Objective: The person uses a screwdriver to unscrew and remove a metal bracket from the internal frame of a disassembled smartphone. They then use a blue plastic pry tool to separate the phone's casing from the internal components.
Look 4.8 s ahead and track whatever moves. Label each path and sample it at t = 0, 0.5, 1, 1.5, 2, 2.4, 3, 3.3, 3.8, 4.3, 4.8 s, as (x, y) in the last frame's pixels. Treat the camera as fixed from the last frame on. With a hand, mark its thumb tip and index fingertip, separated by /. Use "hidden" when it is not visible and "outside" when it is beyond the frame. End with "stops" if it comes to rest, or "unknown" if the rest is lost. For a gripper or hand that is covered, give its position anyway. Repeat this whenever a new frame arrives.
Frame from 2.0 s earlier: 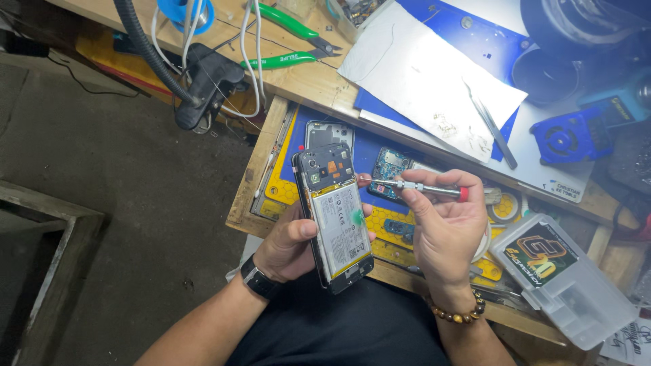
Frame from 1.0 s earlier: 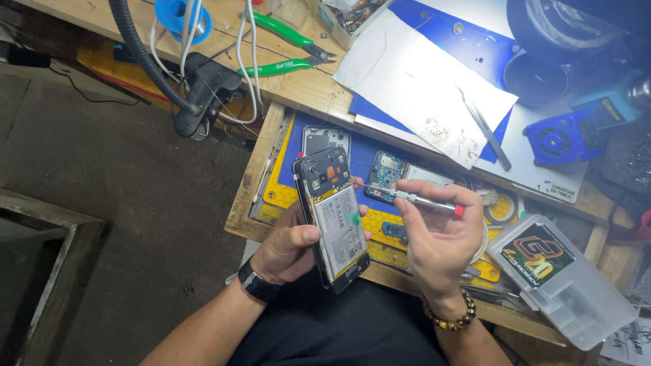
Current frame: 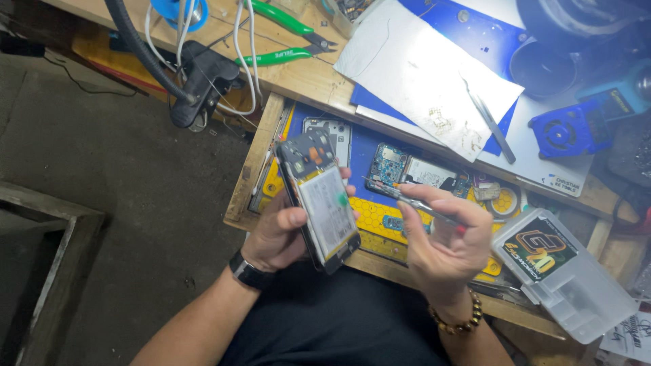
opened black smartphone with exposed battery: (318, 200) (292, 180) (293, 180) (299, 183) (242, 158) (248, 162) (257, 171) (297, 195) (334, 219) stops
silver precision screwdriver with red cap: (422, 206) (398, 228) (393, 226) (389, 217) (397, 211) (361, 219) (385, 211) (416, 197) (420, 189) stops
left hand: (305, 212)/(333, 160) (278, 194)/(304, 142) (280, 197)/(303, 142) (288, 198)/(309, 144) (229, 177)/(260, 115) (234, 182)/(263, 123) (239, 193)/(270, 128) (279, 211)/(314, 148) (316, 228)/(353, 171) stops
right hand: (405, 208)/(438, 201) (386, 234)/(413, 216) (379, 230)/(402, 215) (377, 216)/(386, 203) (399, 205)/(416, 203) (348, 223)/(371, 208) (377, 215)/(400, 199) (418, 201)/(444, 189) (422, 193)/(443, 183) (418, 192)/(439, 182) (415, 194)/(442, 186)

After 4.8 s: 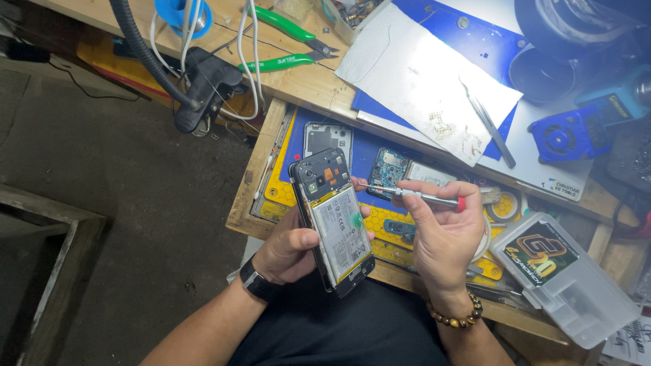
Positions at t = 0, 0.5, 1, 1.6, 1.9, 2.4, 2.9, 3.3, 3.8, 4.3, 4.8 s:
opened black smartphone with exposed battery: (333, 222) (333, 223) (333, 223) (335, 221) (336, 222) (293, 180) (292, 177) (296, 175) (298, 175) (306, 175) (313, 174)
silver precision screwdriver with red cap: (415, 194) (413, 194) (414, 207) (396, 219) (396, 214) (410, 235) (385, 243) (377, 250) (374, 246) (386, 231) (391, 225)
left hand: (316, 233)/(349, 175) (316, 235)/(351, 177) (319, 232)/(349, 176) (320, 229)/(352, 177) (318, 230)/(352, 178) (279, 195)/(307, 141) (284, 193)/(305, 139) (287, 192)/(311, 145) (290, 195)/(312, 150) (308, 195)/(317, 151) (317, 192)/(321, 146)
right hand: (414, 198)/(440, 190) (415, 195)/(438, 189) (405, 209)/(438, 206) (383, 219)/(413, 226) (386, 217)/(416, 219) (397, 239)/(436, 226) (378, 252)/(413, 238) (369, 257)/(403, 243) (369, 257)/(393, 240) (381, 237)/(399, 211) (385, 229)/(404, 206)

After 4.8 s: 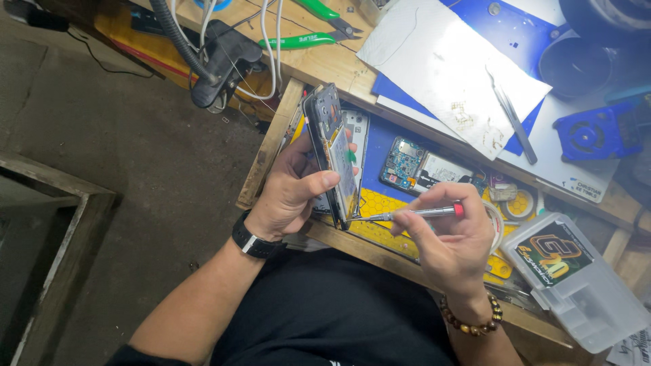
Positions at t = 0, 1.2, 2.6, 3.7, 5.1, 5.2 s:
opened black smartphone with exposed battery: (332, 157) (332, 150) (275, 148) (352, 209) (344, 199) (330, 179)
silver precision screwdriver with red cap: (409, 215) (411, 212) (400, 214) (437, 181) (445, 205) (456, 211)
left hand: (336, 175)/(341, 129) (336, 170)/(342, 124) (262, 166)/(294, 109) (335, 218)/(372, 162) (331, 206)/(360, 155) (320, 193)/(345, 142)
right hand: (402, 217)/(424, 195) (404, 215)/(433, 203) (386, 217)/(414, 202) (437, 184)/(463, 175) (424, 206)/(465, 204) (430, 209)/(477, 202)

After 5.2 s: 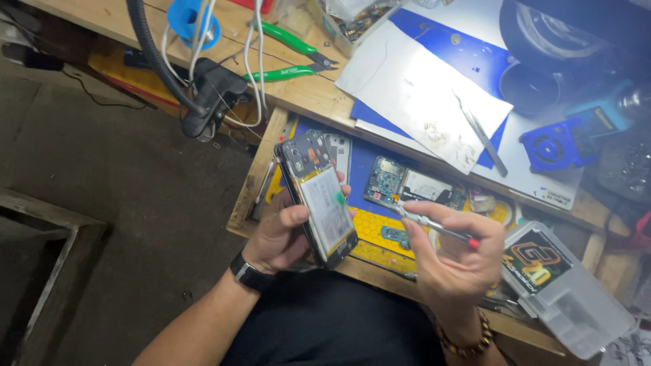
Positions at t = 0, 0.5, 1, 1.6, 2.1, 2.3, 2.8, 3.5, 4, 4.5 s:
opened black smartphone with exposed battery: (317, 199) (300, 179) (301, 178) (306, 180) (313, 181) (312, 182) (312, 178) (312, 176) (269, 158) (264, 166)
silver precision screwdriver with red cap: (432, 224) (387, 254) (383, 255) (383, 240) (391, 236) (390, 240) (393, 239) (392, 240) (358, 235) (348, 237)
left hand: (308, 211)/(331, 165) (289, 189)/(313, 149) (289, 189)/(314, 152) (308, 196)/(319, 157) (313, 200)/(323, 159) (314, 198)/(325, 159) (315, 196)/(326, 156) (316, 196)/(324, 153) (262, 177)/(284, 123) (254, 184)/(278, 130)
right hand: (410, 223)/(450, 214) (377, 263)/(411, 245) (370, 262)/(400, 244) (380, 247)/(398, 224) (383, 240)/(404, 214) (383, 244)/(403, 219) (387, 244)/(406, 218) (384, 242)/(408, 224) (358, 241)/(377, 227) (339, 241)/(354, 232)

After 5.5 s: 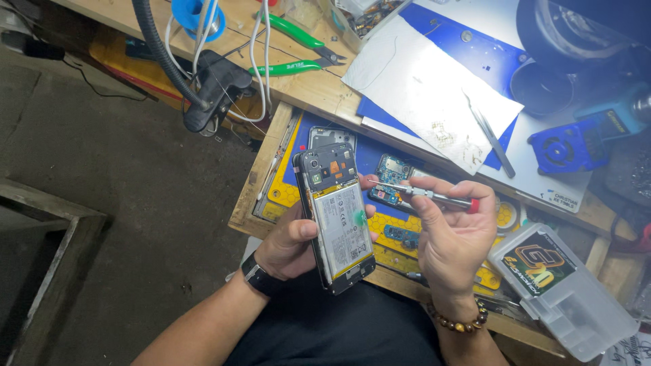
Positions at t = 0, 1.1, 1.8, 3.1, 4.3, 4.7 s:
opened black smartphone with exposed battery: (335, 219) (335, 221) (335, 218) (298, 187) (307, 190) (307, 189)
silver precision screwdriver with red cap: (427, 193) (422, 199) (410, 218) (402, 243) (396, 218) (395, 218)
left hand: (312, 224)/(356, 171) (318, 229)/(352, 171) (317, 224)/(353, 172) (277, 202)/(316, 144) (300, 209)/(327, 163) (299, 208)/(323, 160)
right hand: (425, 199)/(454, 188) (415, 204)/(444, 195) (393, 217)/(423, 216) (386, 249)/(414, 234) (389, 223)/(407, 203) (388, 222)/(405, 203)

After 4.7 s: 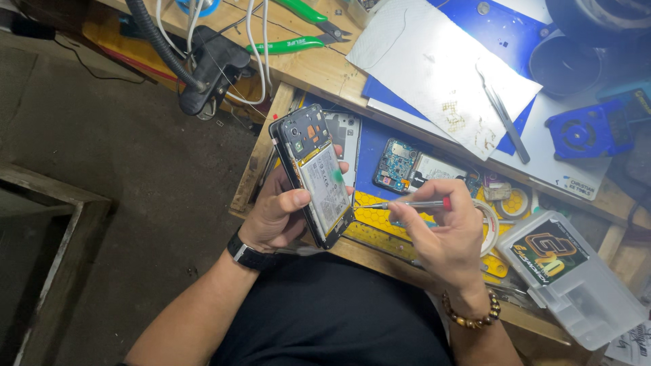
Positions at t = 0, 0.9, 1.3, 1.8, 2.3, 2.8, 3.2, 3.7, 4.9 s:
opened black smartphone with exposed battery: (313, 175) (313, 172) (314, 174) (313, 176) (311, 175) (314, 176) (313, 175) (312, 172) (247, 147)
silver precision screwdriver with red cap: (405, 205) (403, 203) (404, 205) (404, 207) (401, 204) (404, 205) (403, 206) (404, 205) (343, 222)
left hand: (306, 194)/(330, 144) (308, 193)/(332, 145) (308, 194)/(334, 147) (309, 196)/(333, 148) (306, 195)/(333, 147) (308, 195)/(336, 150) (307, 194)/(332, 146) (307, 194)/(328, 142) (237, 175)/(263, 107)
right hand: (397, 209)/(415, 190) (394, 208)/(415, 191) (394, 204)/(412, 191) (391, 206)/(414, 192) (393, 205)/(413, 193) (395, 210)/(416, 190) (394, 207)/(415, 196) (393, 206)/(418, 194) (334, 225)/(350, 212)

